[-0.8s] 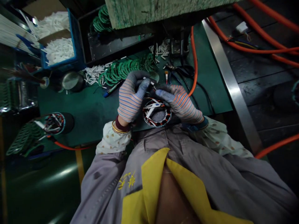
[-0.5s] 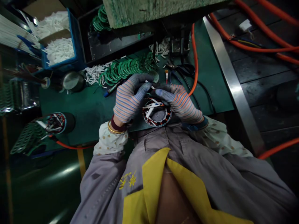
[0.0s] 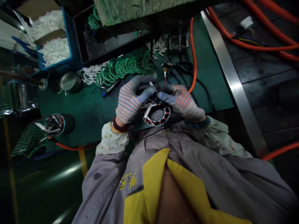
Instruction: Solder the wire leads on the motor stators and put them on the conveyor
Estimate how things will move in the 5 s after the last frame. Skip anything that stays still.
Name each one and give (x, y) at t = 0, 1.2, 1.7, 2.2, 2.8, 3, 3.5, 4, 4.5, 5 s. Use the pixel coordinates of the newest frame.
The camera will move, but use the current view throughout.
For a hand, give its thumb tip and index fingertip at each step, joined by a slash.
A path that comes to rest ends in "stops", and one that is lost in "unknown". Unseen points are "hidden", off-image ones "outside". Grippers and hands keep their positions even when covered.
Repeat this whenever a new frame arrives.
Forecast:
soldering iron with black cord: (180, 41) (180, 41) (180, 41) (195, 45) (165, 95) (164, 93) (167, 93) (176, 99) (173, 102) (173, 103)
left hand: (160, 88)/(154, 82) (148, 75)/(145, 75) (140, 79)/(143, 73) (155, 88)/(152, 92) (154, 88)/(151, 91) (155, 87)/(152, 90) (156, 85)/(153, 92) (152, 87)/(149, 83) (150, 90)/(148, 86) (152, 89)/(146, 87)
right hand: (156, 97)/(155, 99) (167, 90)/(166, 87) (160, 72)/(166, 75) (186, 24)/(178, 36) (160, 96)/(155, 89) (157, 95)/(153, 85) (158, 91)/(154, 85) (164, 99)/(165, 98) (169, 108)/(165, 105) (169, 107)/(163, 104)

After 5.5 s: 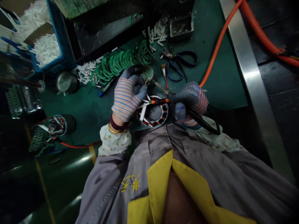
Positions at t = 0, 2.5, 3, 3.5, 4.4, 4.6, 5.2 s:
soldering iron with black cord: (177, 101) (176, 102) (173, 101) (172, 101) (169, 88) (172, 102) (172, 102)
left hand: (150, 90)/(143, 87) (146, 82)/(144, 84) (146, 85)/(143, 84) (147, 84)/(142, 83) (147, 79)/(143, 79) (145, 82)/(141, 83) (146, 83)/(140, 81)
right hand: (169, 106)/(166, 101) (168, 106)/(163, 101) (160, 106)/(160, 103) (157, 104)/(160, 102) (162, 91)/(162, 82) (165, 109)/(160, 103) (161, 107)/(158, 102)

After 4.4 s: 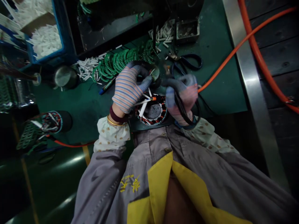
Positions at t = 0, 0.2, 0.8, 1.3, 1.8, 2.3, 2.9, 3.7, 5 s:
soldering iron with black cord: (173, 88) (175, 102) (175, 103) (167, 85) (172, 92) (178, 100) (177, 99) (177, 101) (175, 98)
right hand: (167, 90)/(166, 82) (169, 109)/(162, 103) (164, 107)/(160, 102) (155, 82)/(152, 73) unknown

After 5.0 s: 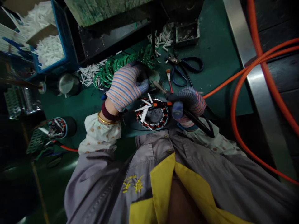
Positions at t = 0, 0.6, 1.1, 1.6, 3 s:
soldering iron with black cord: (176, 103) (178, 104) (176, 103) (177, 104) (192, 45)
right hand: (168, 104)/(163, 99) (173, 103)/(167, 99) (169, 103)/(164, 100) (169, 104)/(163, 101) (169, 56)/(170, 59)

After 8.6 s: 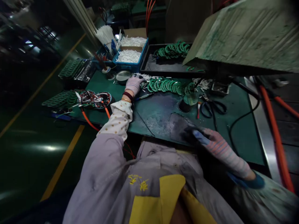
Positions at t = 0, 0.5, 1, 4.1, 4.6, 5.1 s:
motor stator with orange cable: hidden hidden hidden outside (297, 165) (190, 131)
left hand: (138, 84)/(143, 82) (142, 69)/(146, 61) (184, 98)/(193, 100) unknown
right hand: (191, 132)/(187, 132) (200, 129)/(192, 131) (199, 128)/(194, 133) outside outside (211, 131)/(208, 132)

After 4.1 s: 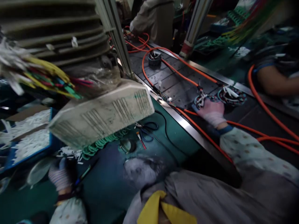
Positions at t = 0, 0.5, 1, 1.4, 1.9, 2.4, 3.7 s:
motor stator with orange cable: (203, 103) (208, 164) (149, 181) (151, 179) (148, 183) (148, 185) (138, 192)
right hand: (193, 105)/(203, 104) (226, 154)/(205, 149) (159, 171)/(161, 167) (161, 141)/(157, 137) (160, 151)/(158, 150) (154, 167)/(153, 164) (120, 170)/(134, 167)

